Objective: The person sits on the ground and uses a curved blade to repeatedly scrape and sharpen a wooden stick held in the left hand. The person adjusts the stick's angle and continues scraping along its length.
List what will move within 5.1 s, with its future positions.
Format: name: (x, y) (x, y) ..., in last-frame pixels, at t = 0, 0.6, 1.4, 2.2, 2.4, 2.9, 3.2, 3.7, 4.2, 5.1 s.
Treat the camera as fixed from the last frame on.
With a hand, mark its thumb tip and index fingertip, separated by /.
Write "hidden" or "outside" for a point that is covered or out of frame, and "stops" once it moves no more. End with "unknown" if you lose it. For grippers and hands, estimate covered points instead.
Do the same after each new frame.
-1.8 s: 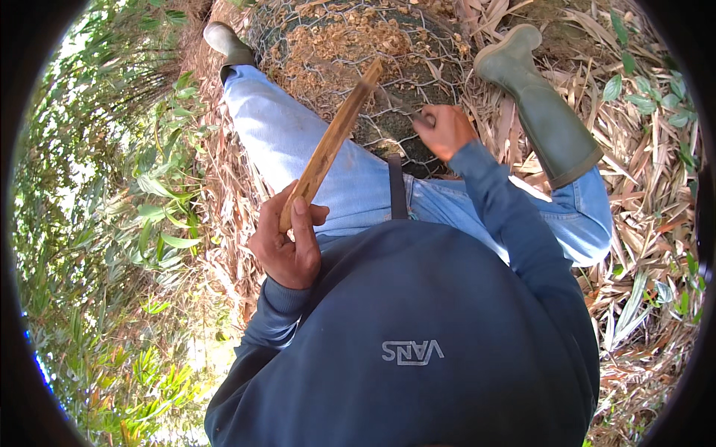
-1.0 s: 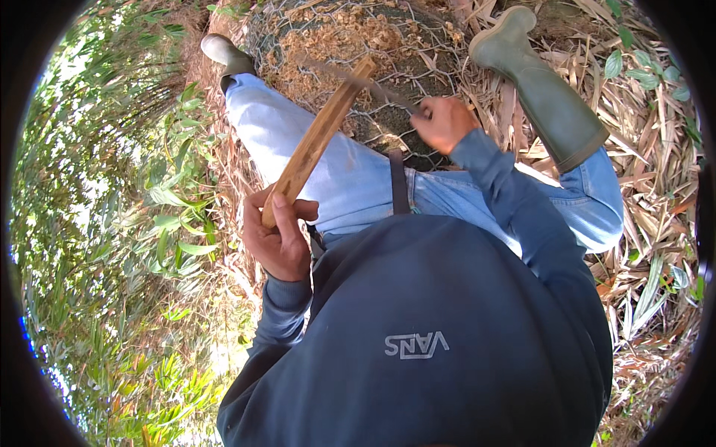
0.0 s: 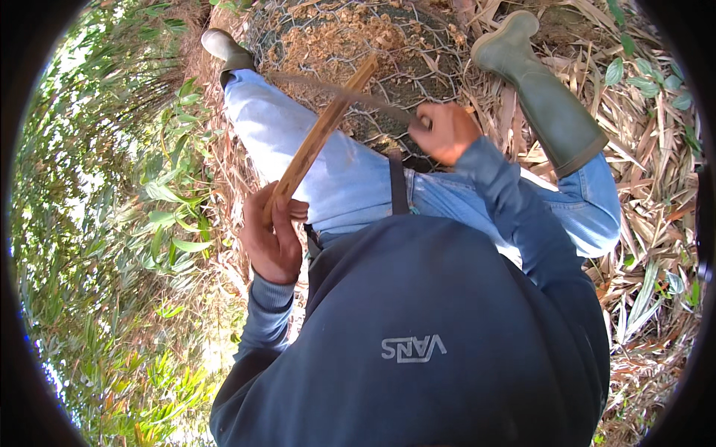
curved machete with holes in the blade: (352, 96) (395, 72) (393, 80) (377, 80) (397, 59) (389, 72) (390, 68) (359, 95) (349, 111) (417, 79)
left hand: (278, 196)/(279, 185) (281, 205)/(282, 189) (285, 208)/(286, 189) (280, 203)/(280, 188) (281, 207)/(282, 193) (289, 214)/(286, 201) (288, 207)/(286, 196) (289, 205)/(286, 197) (285, 207)/(282, 192) (287, 207)/(286, 191)
right hand: (413, 126)/(421, 124) (428, 101)/(438, 102) (433, 109)/(443, 107) (430, 111)/(441, 108) (432, 108)/(443, 107) (426, 110)/(437, 108) (425, 107)/(438, 106) (418, 123)/(429, 118) (413, 136)/(421, 127) (435, 119)/(443, 114)

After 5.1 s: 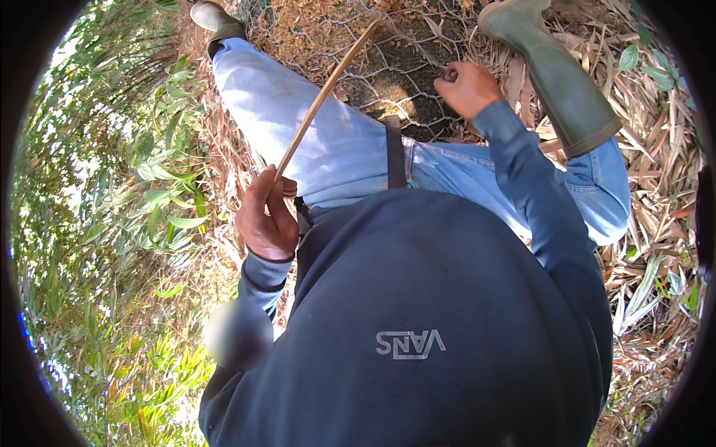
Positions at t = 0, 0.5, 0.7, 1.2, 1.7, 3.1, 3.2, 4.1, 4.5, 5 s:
flat wooden stick: (315, 106) (317, 107) (320, 104) (322, 114) (313, 120) (279, 88) stops
curved machete with holes in the blade: (414, 47) (369, 68) (411, 27) (395, 78) (395, 39) (400, 60) (402, 60) (330, 66) (371, 40) (352, 47)
left hand: (274, 184)/(272, 167) (272, 190)/(277, 169) (278, 190)/(280, 169) (288, 191)/(291, 170) (294, 183)/(287, 166) (227, 156)/(228, 140) (227, 156)/(227, 141) (225, 159)/(227, 151) stops
right hand: (434, 88)/(442, 83) (434, 101)/(445, 99) (442, 81)/(455, 80) (426, 110)/(436, 106) (444, 87)/(451, 85) (414, 86)/(424, 84) (416, 86)/(427, 84) (401, 98)/(412, 92) (406, 79)/(417, 76) (413, 83)/(425, 81)

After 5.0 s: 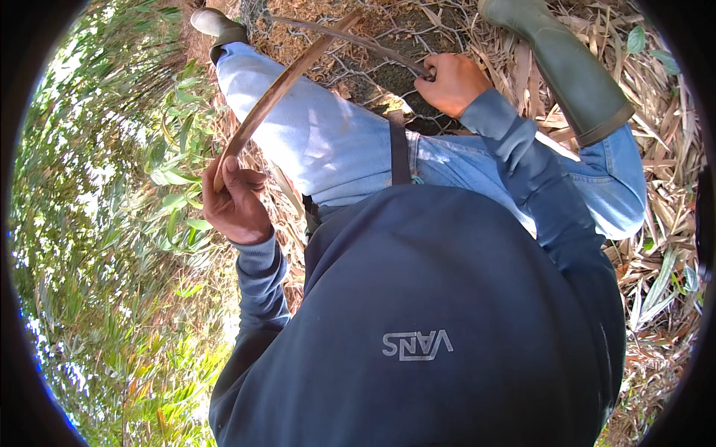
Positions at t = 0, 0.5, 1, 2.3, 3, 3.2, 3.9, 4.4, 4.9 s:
flat wooden stick: (279, 88) (283, 91) (287, 95) (273, 97) (285, 96) (285, 100) (288, 92) (292, 98) (281, 92)
curved machete with holes in the blade: (356, 40) (355, 47) (371, 46) (264, 137) (307, 118) (352, 54) (413, 72) (359, 61) (407, 16)
left hand: (227, 156)/(234, 151) (236, 161)/(232, 145) (244, 163)/(236, 144) (241, 153)/(241, 144) (252, 158)/(250, 143) (249, 156)/(250, 144) (248, 155)/(243, 138) (254, 162)/(251, 137) (241, 150)/(235, 134)
right hand: (421, 75)/(433, 73) (421, 83)/(432, 78) (427, 90)/(436, 85) (366, 143)/(379, 127) (410, 127)/(423, 120) (423, 100)/(435, 94) (428, 92)/(436, 87) (435, 93)/(444, 88) (453, 72)/(461, 67)

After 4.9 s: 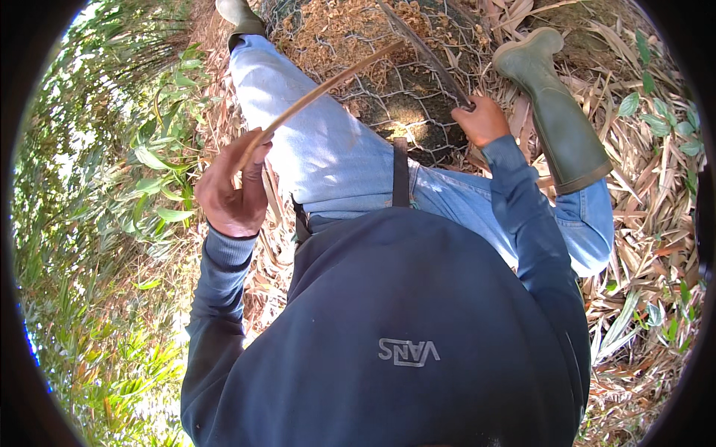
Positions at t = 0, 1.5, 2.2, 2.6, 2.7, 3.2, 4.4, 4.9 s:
flat wooden stick: (311, 97) (321, 90) (325, 94) (339, 94) (338, 97) (337, 96) (334, 93) (318, 91)
curved machete with holes in the blade: (425, 51) (323, 102) (422, 53) (329, 112) (344, 102) (329, 120) (406, 79) (436, 81)
left hand: (259, 144)/(256, 127) (267, 135)/(259, 117) (267, 136)/(264, 119) (280, 146)/(280, 134) (283, 146)/(283, 135) (271, 149)/(271, 134) (264, 141)/(266, 125) (250, 137)/(248, 119)
right hand: (455, 111)/(462, 107) (406, 162)/(418, 154) (453, 113)/(460, 110) (415, 167)/(426, 159) (417, 165)/(431, 158) (414, 166)/(428, 158) (445, 119)/(454, 121) (451, 116)/(458, 117)

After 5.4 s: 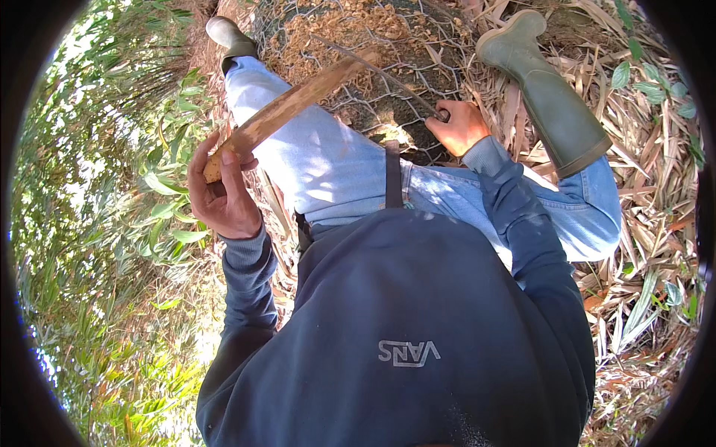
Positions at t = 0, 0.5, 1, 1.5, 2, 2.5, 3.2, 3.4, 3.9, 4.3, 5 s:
flat wooden stick: (286, 107) (290, 107) (302, 105) (301, 106) (301, 104) (303, 108) (289, 108) (289, 114) (290, 111) (294, 97) (294, 98)
curved machete with holes in the blade: (380, 73) (377, 72) (289, 128) (293, 131) (339, 73) (342, 82) (319, 100) (328, 88) (333, 84) (396, 62) (309, 114)
left hand: (225, 150)/(217, 133) (248, 155)/(239, 138) (270, 150)/(259, 147) (266, 151)/(258, 147) (258, 155)/(253, 147) (257, 157)/(254, 150) (242, 145)/(247, 150) (242, 153)/(246, 161) (237, 153)/(243, 160) (234, 142)/(239, 145) (232, 149)/(235, 147)
right hand: (430, 119)/(441, 119) (428, 122)/(441, 121) (396, 165)/(403, 151) (391, 162)/(400, 151) (406, 129)/(418, 129) (415, 118)/(424, 116) (392, 144)/(400, 134) (388, 140)/(396, 135) (399, 119)/(409, 117) (413, 97)/(422, 100) (392, 141)/(398, 136)

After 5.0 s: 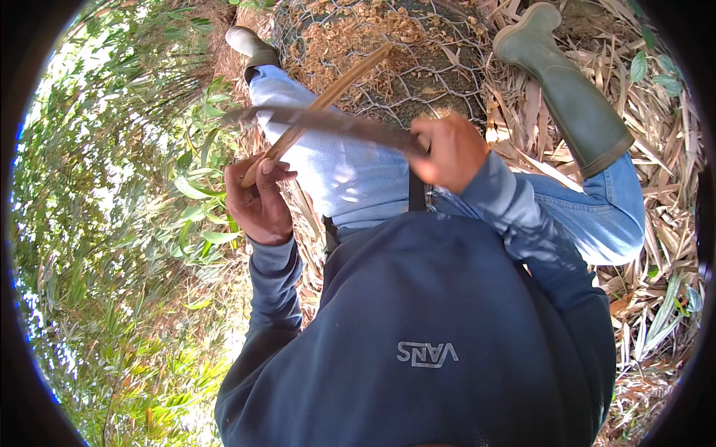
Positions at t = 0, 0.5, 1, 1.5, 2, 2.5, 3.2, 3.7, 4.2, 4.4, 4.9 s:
flat wooden stick: (313, 110) (311, 114) (315, 116) (319, 116) (323, 117) (328, 124) (316, 123) (305, 115) stops
curved machete with holes in the blade: (330, 123) (405, 79) (336, 132) (412, 84) (435, 104) (383, 98) (411, 62) (314, 130) (361, 88) (393, 91) (374, 76)
left hand: (257, 160)/(259, 159) (259, 160)/(261, 158) (268, 164)/(267, 156) (278, 165)/(272, 159) (292, 168)/(277, 157) (306, 175)/(290, 162) (287, 170)/(279, 159) (264, 152)/(267, 157) (261, 153)/(266, 161) stops
right hand: (412, 146)/(418, 140) (433, 110)/(443, 106) (421, 151)/(430, 141) (442, 112)/(450, 110) (447, 126)/(456, 124) (447, 129)/(454, 126) (448, 109)/(457, 110) (399, 161)/(408, 150) (420, 131)/(428, 126) (423, 120)/(432, 117) (428, 109)/(439, 108)

